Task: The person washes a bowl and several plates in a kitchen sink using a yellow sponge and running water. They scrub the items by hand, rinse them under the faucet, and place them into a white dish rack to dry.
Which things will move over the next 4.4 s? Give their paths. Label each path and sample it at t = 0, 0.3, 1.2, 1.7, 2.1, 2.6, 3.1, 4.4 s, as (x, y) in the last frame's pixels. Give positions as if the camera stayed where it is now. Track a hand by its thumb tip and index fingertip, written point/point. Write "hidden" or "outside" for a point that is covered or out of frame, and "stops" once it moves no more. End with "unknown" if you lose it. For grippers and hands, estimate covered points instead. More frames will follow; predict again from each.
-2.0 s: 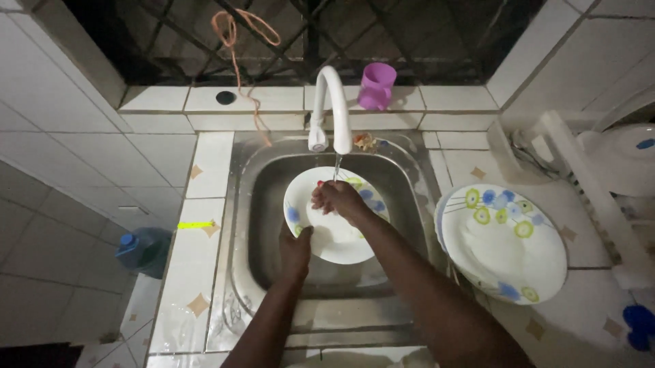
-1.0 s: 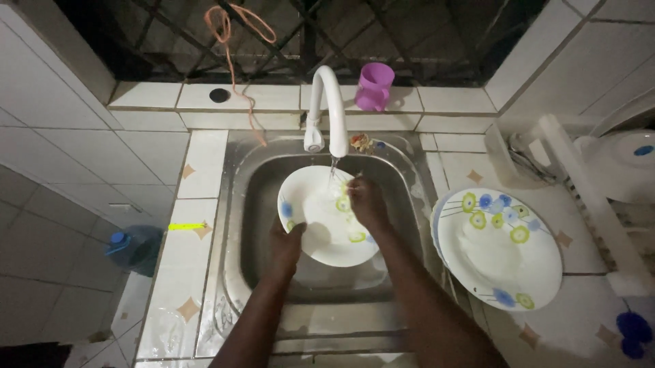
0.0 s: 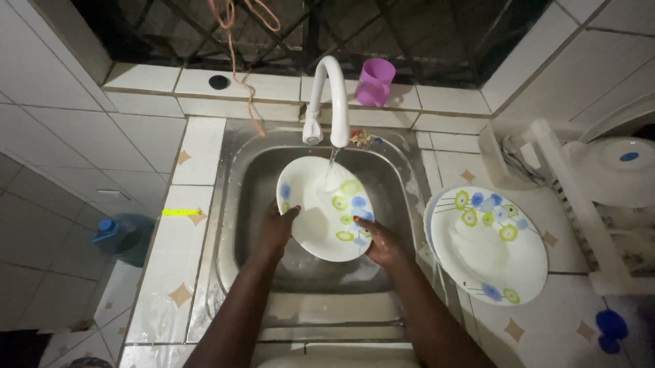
white plate with blue and green flowers: (325, 210) (338, 200) (331, 196) (350, 197) (337, 211) (322, 200) (330, 204) (334, 213)
left hand: (299, 206)/(290, 199) (304, 210)/(303, 214) (307, 208)/(295, 205) (293, 201)/(307, 212) (297, 199)/(304, 201) (300, 194)/(295, 193) (304, 199)/(299, 194) (311, 205)/(306, 199)
right hand: (352, 216)/(342, 218) (364, 205)/(370, 201) (355, 210)/(350, 203) (373, 205)/(383, 207) (385, 227)/(371, 202) (316, 248)/(309, 215) (320, 186)/(316, 161) (339, 184)/(339, 169)

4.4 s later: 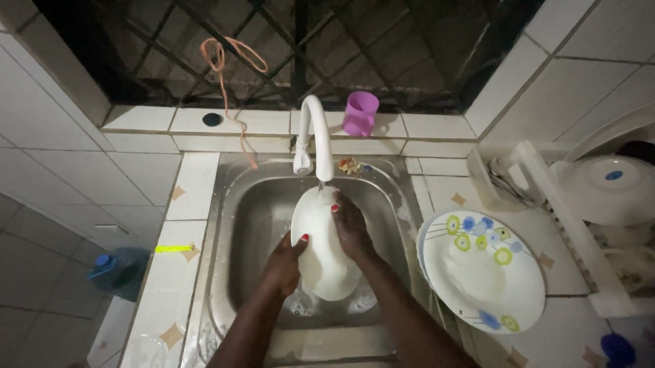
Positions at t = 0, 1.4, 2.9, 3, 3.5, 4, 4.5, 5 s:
white plate with blue and green flowers: (326, 242) (340, 228) (311, 231) (311, 232) (311, 228) (309, 227) (331, 223) (349, 243)
left hand: (303, 236)/(298, 229) (290, 231)/(292, 236) (269, 231)/(273, 241) (268, 232)/(270, 244) (273, 232)/(281, 240) (264, 232)/(272, 239) (287, 223)/(298, 236) (301, 218)/(304, 227)
right hand: (331, 213)/(330, 198) (376, 198)/(377, 202) (286, 234)/(288, 201) (295, 226)/(296, 196) (284, 253)/(277, 223) (356, 219)/(348, 222) (381, 209)/(372, 207) (396, 219)/(388, 216)

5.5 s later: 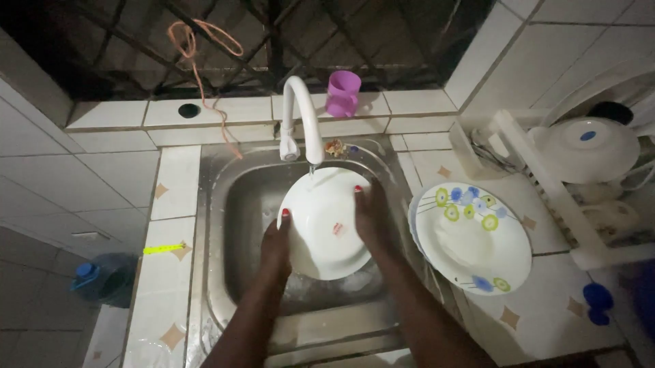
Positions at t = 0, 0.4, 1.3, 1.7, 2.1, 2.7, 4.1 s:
white plate with blue and green flowers: (327, 223) (316, 220) (318, 215) (305, 205) (326, 222) (318, 224) (314, 214)
left hand: (287, 207)/(290, 220) (277, 210)/(279, 221) (277, 213)/(283, 218) (260, 218)/(270, 221) (279, 204)/(282, 214) (283, 207)/(282, 218) (275, 215)/(278, 218)
right hand: (354, 189)/(366, 178) (299, 198)/(300, 173) (296, 209)/(293, 181) (358, 191)/(351, 201) (373, 191)/(370, 190) (331, 173)/(336, 162) (288, 222)/(293, 186)

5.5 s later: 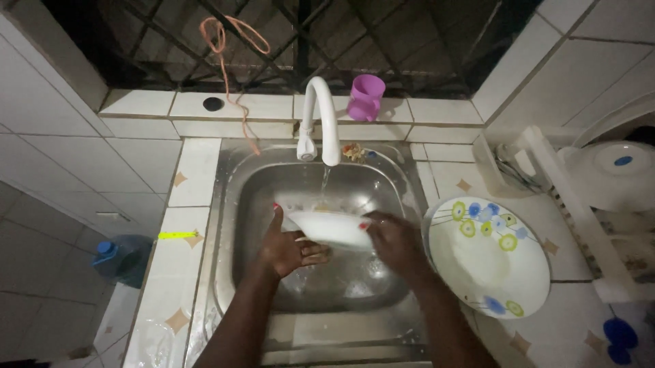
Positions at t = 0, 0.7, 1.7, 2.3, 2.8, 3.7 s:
white plate with blue and green flowers: (330, 227) (307, 223) (320, 222) (300, 221) (313, 221) (314, 213)
left hand: (277, 205)/(313, 230) (274, 234)/(281, 229) (281, 235)/(295, 218) (267, 237)/(277, 222) (280, 233)/(289, 226) (289, 236)/(284, 221)
right hand: (368, 229)/(365, 220) (334, 269)/(315, 254) (356, 228)/(358, 218) (329, 241)/(323, 238) (324, 246)/(323, 236) (326, 248)/(324, 243)

